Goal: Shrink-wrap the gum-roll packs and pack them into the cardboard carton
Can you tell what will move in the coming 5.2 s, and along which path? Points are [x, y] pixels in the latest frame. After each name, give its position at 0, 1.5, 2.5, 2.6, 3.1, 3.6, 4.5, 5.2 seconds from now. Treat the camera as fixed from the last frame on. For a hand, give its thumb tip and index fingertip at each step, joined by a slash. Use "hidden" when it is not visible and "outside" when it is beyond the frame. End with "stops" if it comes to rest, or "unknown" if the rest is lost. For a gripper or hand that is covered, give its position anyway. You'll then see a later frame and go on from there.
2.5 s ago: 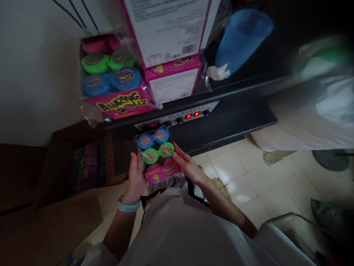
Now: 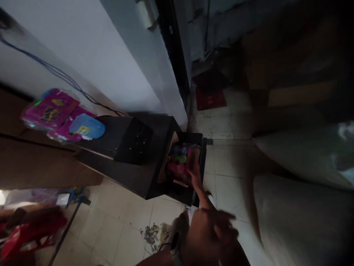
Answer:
pink gum-roll pack in clear film: [51, 109] [21, 156] [130, 195] [129, 193] [133, 192] [133, 193] [131, 193] [130, 191]
left hand: [228, 227]/[231, 212] outside [107, 187]/[116, 178] [108, 182]/[114, 174] [116, 178]/[124, 166] [115, 179]/[125, 168] [114, 179]/[124, 170] [110, 192]/[113, 184]
right hand: [187, 167]/[186, 163] outside [118, 198]/[134, 184] [120, 191]/[130, 177] [127, 181]/[129, 171] [131, 180]/[130, 173] [123, 182]/[124, 171] [118, 194]/[122, 189]

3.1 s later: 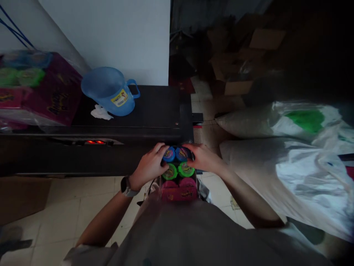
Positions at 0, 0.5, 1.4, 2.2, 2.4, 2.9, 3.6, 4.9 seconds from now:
left hand: [164, 163]/[169, 147] [164, 163]/[171, 149] [165, 163]/[172, 150] [167, 179]/[165, 169] [166, 180]/[164, 171] [166, 181]/[166, 171] [168, 178]/[172, 160] [166, 174]/[175, 161]
right hand: [189, 159]/[181, 149] [192, 156]/[184, 151] [185, 161]/[179, 150] [178, 177]/[180, 170] [179, 180]/[178, 169] [180, 175]/[178, 167] [181, 169]/[182, 165] [180, 170]/[179, 165]

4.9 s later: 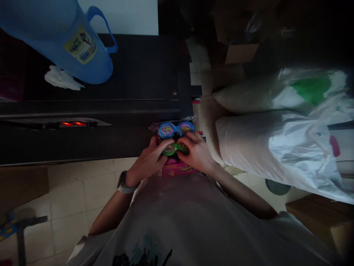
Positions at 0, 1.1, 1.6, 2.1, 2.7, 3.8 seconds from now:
left hand: [164, 155]/[173, 140] [171, 180]/[166, 159] [180, 182]/[174, 157] [186, 173]/[180, 157] [182, 169]/[182, 159] [174, 172]/[154, 152]
right hand: [179, 150]/[177, 144] [191, 171]/[191, 155] [189, 172]/[194, 156] [190, 174]/[198, 154] [191, 171]/[197, 157] [184, 169]/[200, 147]

